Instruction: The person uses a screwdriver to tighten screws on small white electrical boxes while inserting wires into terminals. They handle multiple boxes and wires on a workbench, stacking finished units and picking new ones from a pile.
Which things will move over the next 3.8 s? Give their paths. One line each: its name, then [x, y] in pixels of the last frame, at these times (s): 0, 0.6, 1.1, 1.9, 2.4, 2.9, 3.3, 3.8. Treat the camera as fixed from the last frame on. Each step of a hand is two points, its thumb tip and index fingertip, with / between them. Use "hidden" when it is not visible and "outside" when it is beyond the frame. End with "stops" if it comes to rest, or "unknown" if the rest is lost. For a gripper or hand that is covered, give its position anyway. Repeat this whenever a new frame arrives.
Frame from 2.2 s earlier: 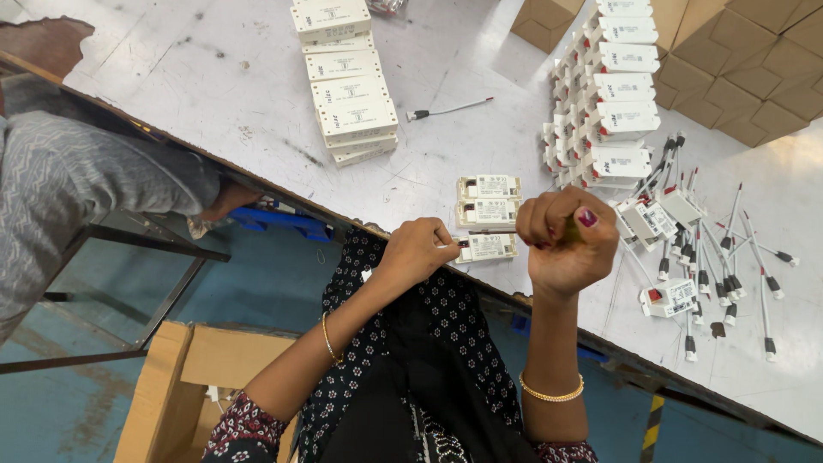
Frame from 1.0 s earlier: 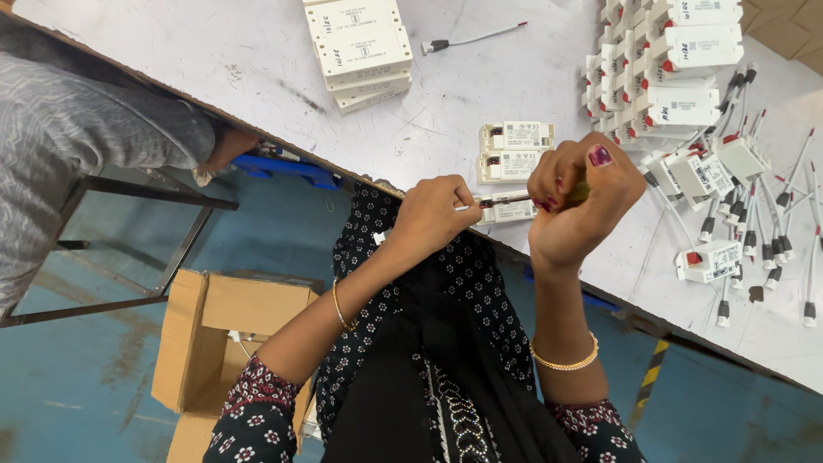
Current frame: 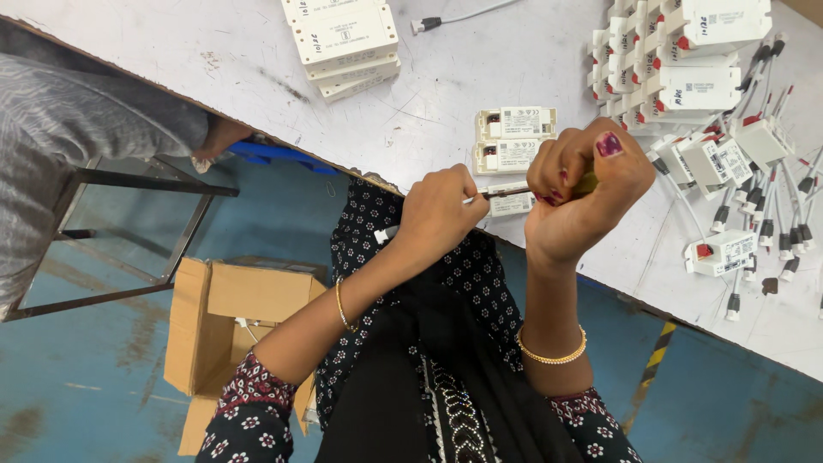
yellow-handled screwdriver: [553, 186] [669, 275] [638, 266] [587, 252] [566, 247] [565, 208] [590, 208] [589, 285]
small white electrical box: [511, 199] [261, 105] hidden hidden hidden hidden hidden hidden
short wire with white connector: [428, 216] [180, 147] hidden hidden hidden hidden hidden hidden
small white electrical box: [347, 35] [347, 35] [347, 35] [360, 33] [504, 237] [527, 216] [529, 200] [529, 200]
small white electrical box: [334, 5] [334, 5] [334, 5] outside [496, 209] [528, 187] [532, 169] [532, 169]
short wire with white connector: [463, 15] [463, 15] [463, 15] [463, 15] [463, 15] [463, 15] [465, 10] [509, 242]
left hand: [481, 198]/[466, 197] [228, 126]/[238, 143] unknown
right hand: [614, 141]/[583, 184] [805, 267]/[746, 292] [752, 244]/[707, 269] [671, 206]/[639, 236] [522, 245]/[536, 174] [532, 236]/[546, 165] [548, 219]/[582, 151] [536, 260]/[545, 241]

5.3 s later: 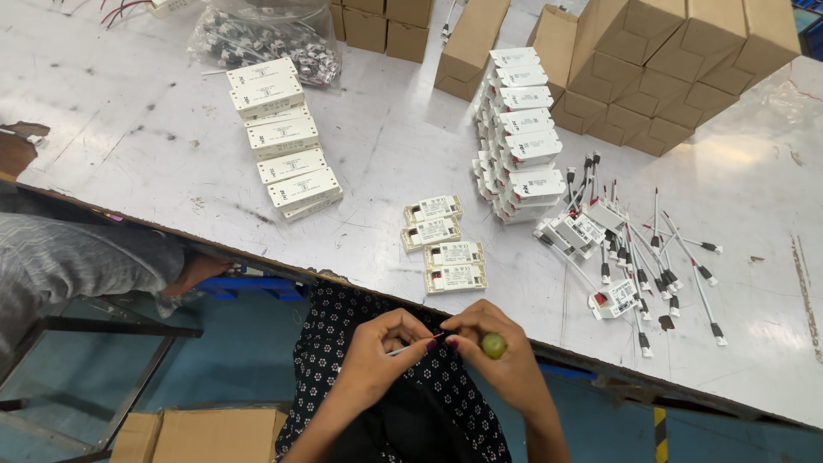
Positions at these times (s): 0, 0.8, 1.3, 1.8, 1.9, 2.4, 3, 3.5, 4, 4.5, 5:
yellow-handled screwdriver: [492, 346] [477, 348] [473, 335] [469, 330] [467, 329] [480, 324] [472, 305] [486, 304] [492, 304] [489, 305] [515, 293]
short wire with white connector: [409, 347] [402, 361] [400, 340] [390, 348] [388, 348] [384, 341] [393, 311] [387, 304] [384, 300] stops
left hand: [431, 344]/[427, 341] [429, 340]/[438, 338] [427, 337]/[428, 332] [428, 340]/[426, 335] [426, 339]/[425, 332] [418, 328]/[416, 323] [422, 308]/[423, 301] [418, 297]/[417, 289] [427, 296]/[428, 288] [427, 304]/[424, 295] [428, 298]/[422, 291]
right hand: [455, 341]/[451, 329] [442, 338]/[442, 331] [436, 334]/[435, 329] [439, 330]/[438, 332] [438, 330]/[437, 333] [447, 319]/[441, 318] [440, 301]/[440, 305] [458, 296]/[455, 298] [459, 302]/[460, 279] [455, 302]/[456, 279] [492, 279]/[487, 282]

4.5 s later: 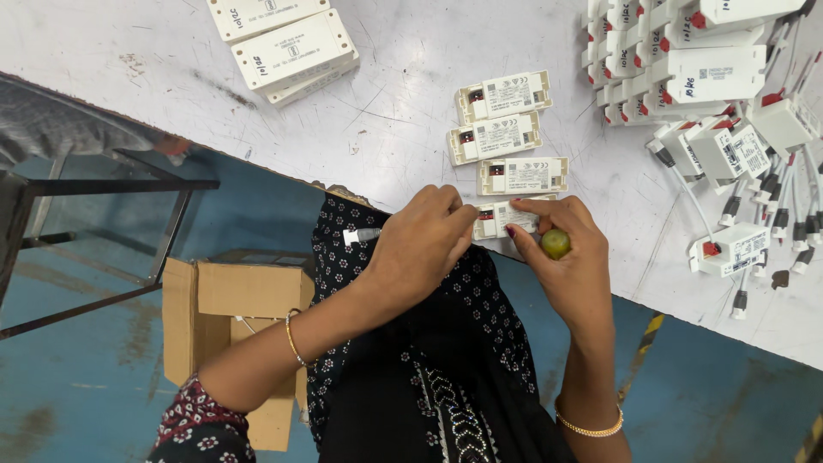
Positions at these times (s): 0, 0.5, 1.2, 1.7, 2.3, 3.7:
yellow-handled screwdriver: [554, 243] [598, 239] [602, 243] [600, 231] [605, 228] [595, 194]
short wire with white connector: [411, 226] [412, 222] [419, 223] [424, 226] [427, 229] [435, 229]
left hand: [471, 232]/[469, 219] [474, 223]/[467, 215] [476, 225]/[473, 213] [481, 225]/[476, 215] [486, 214]/[476, 211] [491, 210]/[477, 209]
right hand: [508, 231]/[515, 200] [570, 216]/[560, 214] [672, 205]/[648, 227] [679, 165]/[651, 212] [679, 182]/[643, 209] [675, 200]/[665, 224]

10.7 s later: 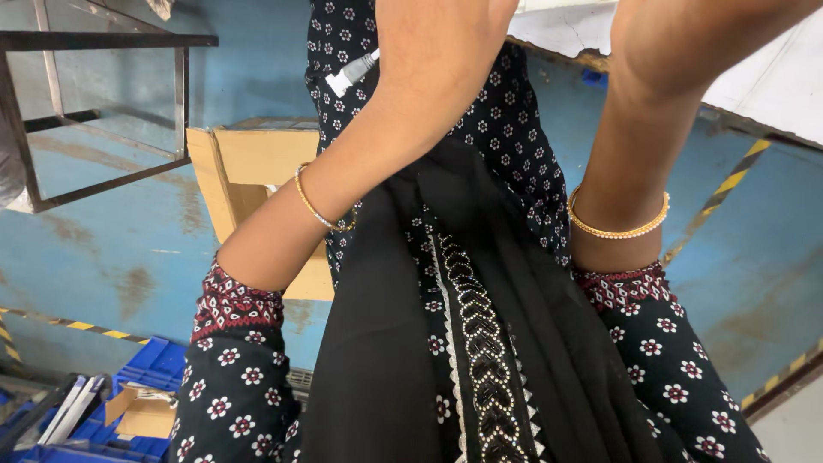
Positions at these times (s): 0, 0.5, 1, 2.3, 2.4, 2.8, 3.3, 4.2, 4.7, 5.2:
yellow-handled screwdriver: hidden hidden hidden outside outside outside [779, 0] [569, 11] [575, 11] outside
short wire with white connector: hidden [427, 25] [434, 25] [426, 30] [423, 35] [423, 34] [436, 17] [453, 11] stops

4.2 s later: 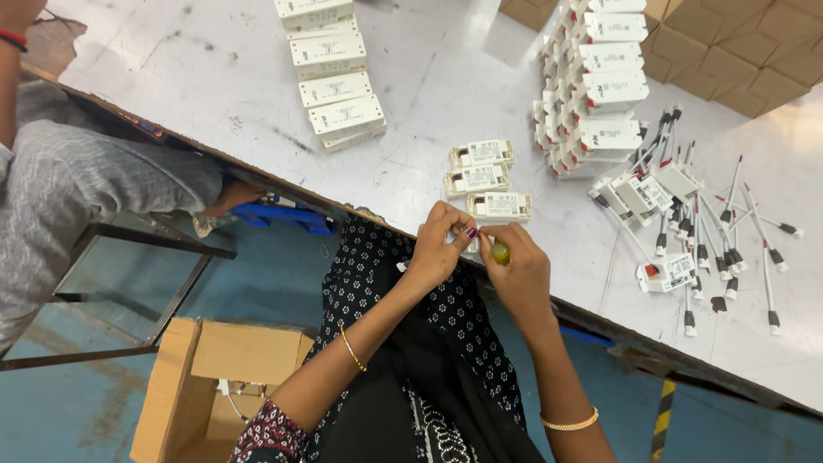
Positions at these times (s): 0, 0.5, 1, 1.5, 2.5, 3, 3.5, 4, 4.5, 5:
yellow-handled screwdriver: [500, 253] [503, 254] [506, 246] [525, 254] [517, 251] [517, 252] [513, 251] [514, 252] [512, 251] [572, 237]
small white electrical box: [481, 244] [481, 244] [481, 244] [493, 239] stops
left hand: [473, 234]/[472, 230] [473, 235]/[471, 232] [471, 235]/[470, 232] [468, 235]/[467, 234] [468, 242]/[467, 231] [470, 244]/[473, 233] [470, 250]/[475, 234] [465, 244]/[469, 235] [463, 248]/[468, 236] [457, 242]/[458, 232]
right hand: [480, 238]/[485, 230] [483, 239]/[486, 234] [482, 236]/[487, 239] [499, 245]/[503, 225] [484, 250]/[493, 224] [483, 250]/[492, 224] [482, 251]/[490, 224] [480, 250]/[489, 226] [478, 250]/[488, 224] [559, 201]/[546, 209]

